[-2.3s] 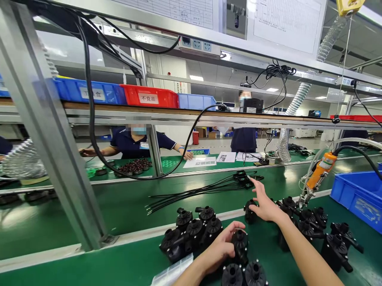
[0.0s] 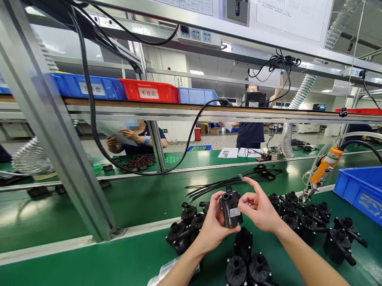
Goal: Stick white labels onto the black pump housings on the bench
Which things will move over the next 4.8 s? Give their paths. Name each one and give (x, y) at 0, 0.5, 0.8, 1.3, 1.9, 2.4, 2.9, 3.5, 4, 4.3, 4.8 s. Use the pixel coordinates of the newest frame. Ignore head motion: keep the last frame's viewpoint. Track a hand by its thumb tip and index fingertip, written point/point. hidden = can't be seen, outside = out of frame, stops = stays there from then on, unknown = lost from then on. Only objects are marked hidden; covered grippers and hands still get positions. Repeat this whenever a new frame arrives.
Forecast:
black pump housing: (231, 209) (231, 209) (231, 209) (232, 213) (231, 212) (231, 211) (230, 219) (230, 247) stops
black pump housing: (273, 203) (273, 203) (273, 203) (273, 203) (273, 203) (273, 203) (273, 203) (274, 205) (239, 220) (228, 204) (233, 205)
small white label: (242, 177) (241, 177) (242, 178) (243, 179) (245, 178) (252, 171) hidden hidden hidden (242, 190) (235, 209)
left hand: (243, 228)/(227, 196) (241, 230)/(227, 196) (241, 231)/(227, 195) (241, 238)/(230, 198) (242, 235)/(228, 198) (240, 235)/(227, 198) (239, 239)/(236, 207) (216, 250)/(239, 230) (241, 228)/(242, 200) (235, 214)/(233, 196) (239, 221)/(235, 197)
right hand: (238, 206)/(243, 179) (238, 210)/(243, 179) (238, 212)/(244, 179) (240, 208)/(246, 181) (239, 209)/(247, 180) (238, 211)/(253, 175) (239, 231)/(236, 188) (273, 196)/(277, 175) (244, 197)/(251, 174) (248, 189)/(248, 196) (236, 204)/(238, 211)

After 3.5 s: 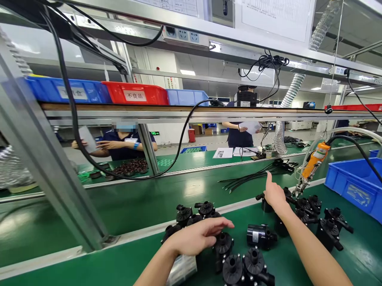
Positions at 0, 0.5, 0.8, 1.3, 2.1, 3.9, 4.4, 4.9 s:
black pump housing: (267, 202) (231, 218) (220, 203) (225, 204) (223, 207) hidden hidden hidden
curled sheet of white labels: (182, 269) (182, 269) (182, 269) (182, 269) (182, 269) outside outside outside
small white label: hidden hidden (236, 189) (229, 208) (229, 213) hidden hidden hidden
left hand: (212, 249)/(234, 229) (235, 226)/(236, 199) (230, 213)/(227, 195) (233, 219)/(229, 197) (235, 226)/(228, 189) (206, 253)/(205, 255) (182, 267)/(181, 271) (175, 282)/(173, 268)
right hand: (267, 193)/(270, 172) (237, 196)/(244, 173) (241, 188)/(241, 194) (230, 203)/(232, 210) (230, 208)/(237, 184) unknown

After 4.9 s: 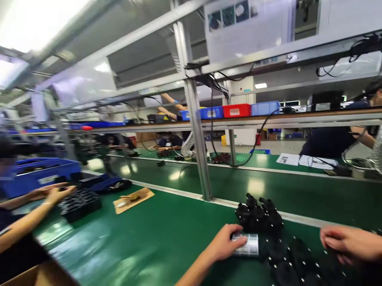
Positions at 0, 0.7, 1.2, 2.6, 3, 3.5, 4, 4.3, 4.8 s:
black pump housing: hidden hidden hidden hidden hidden hidden (270, 225) (273, 223) (243, 222)
curled sheet of white labels: (245, 245) (248, 247) (244, 234) (240, 227) (237, 228) (241, 235) (242, 240) (245, 244) (245, 244)
small white label: hidden hidden hidden hidden hidden (247, 188) (270, 181) (271, 179) (265, 169)
left hand: (246, 241)/(244, 232) (249, 255)/(247, 239) (248, 234)/(247, 229) (238, 217)/(242, 220) (237, 217)/(238, 225) (241, 222)/(241, 231) (244, 225)/(242, 212) (251, 233)/(251, 221) (245, 232)/(243, 211)

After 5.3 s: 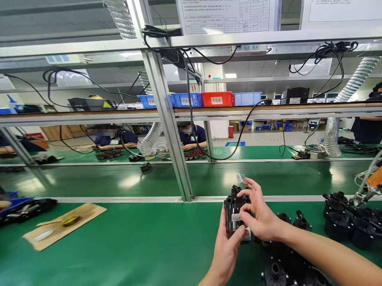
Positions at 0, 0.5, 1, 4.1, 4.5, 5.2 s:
small white label: hidden hidden hidden (319, 195) (309, 204) (306, 203)
small white label: (241, 178) (240, 178) (240, 177) (333, 175) (320, 179) (322, 184)
left hand: (242, 224)/(228, 203) (242, 224)/(228, 203) (242, 223)/(227, 203) (317, 211)/(304, 185) (313, 217)/(303, 188) (316, 218)/(303, 187)
right hand: (242, 215)/(244, 182) (242, 215)/(244, 183) (242, 215)/(243, 183) (327, 190)/(330, 178) (313, 198)/(320, 182) (311, 201)/(325, 184)

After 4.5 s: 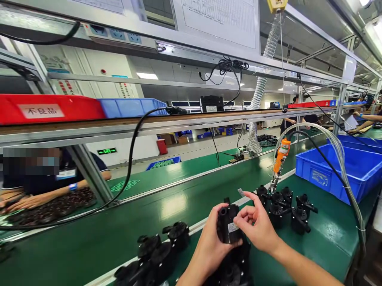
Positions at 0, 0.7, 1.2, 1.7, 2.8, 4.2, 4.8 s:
black pump housing: (229, 223) (227, 223) (220, 235) (217, 233) hidden hidden hidden
black pump housing: hidden (258, 197) (244, 206) (232, 224) hidden hidden hidden
black pump housing: hidden hidden (262, 196) (259, 202) (229, 224) (232, 227) (232, 227)
black pump housing: hidden hidden hidden hidden (263, 197) (249, 203) (246, 224)
small white label: (241, 191) (243, 196) hidden hidden (231, 230) hidden hidden
left hand: (240, 240)/(228, 209) (240, 241)/(227, 209) (224, 241)/(225, 207) (222, 235)/(224, 215) (246, 242)/(229, 210) (230, 241)/(225, 206) outside
right hand: (235, 219)/(242, 194) (235, 221)/(245, 195) (239, 220)/(245, 190) (255, 197)/(254, 183) (232, 223)/(234, 232) (245, 214)/(246, 198) (251, 214)/(242, 199)

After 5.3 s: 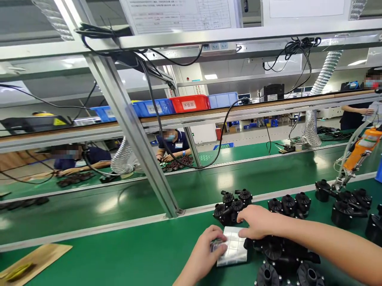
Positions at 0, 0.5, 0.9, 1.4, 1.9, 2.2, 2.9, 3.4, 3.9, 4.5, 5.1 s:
curled sheet of white labels: (232, 246) (227, 244) (224, 240) (224, 237) (224, 239) (226, 233) (226, 235) (230, 237) (230, 237) (230, 237) (225, 244)
left hand: (225, 247)/(228, 241) (224, 236)/(226, 227) (224, 229)/(223, 231) (222, 227)/(222, 233) (223, 227)/(222, 234) (220, 226)/(221, 227) (220, 226)/(221, 234) (231, 236)/(228, 222) (225, 229)/(224, 225) (223, 230)/(224, 230) (223, 236)/(208, 222)
right hand: (240, 236)/(238, 225) (234, 234)/(229, 220) (233, 227)/(231, 223) (232, 221)/(234, 225) (228, 224)/(225, 220) (232, 222)/(225, 203) (230, 223)/(221, 205) (232, 230)/(221, 202) (235, 232)/(224, 198) (240, 199)/(235, 175) (238, 186)/(240, 161)

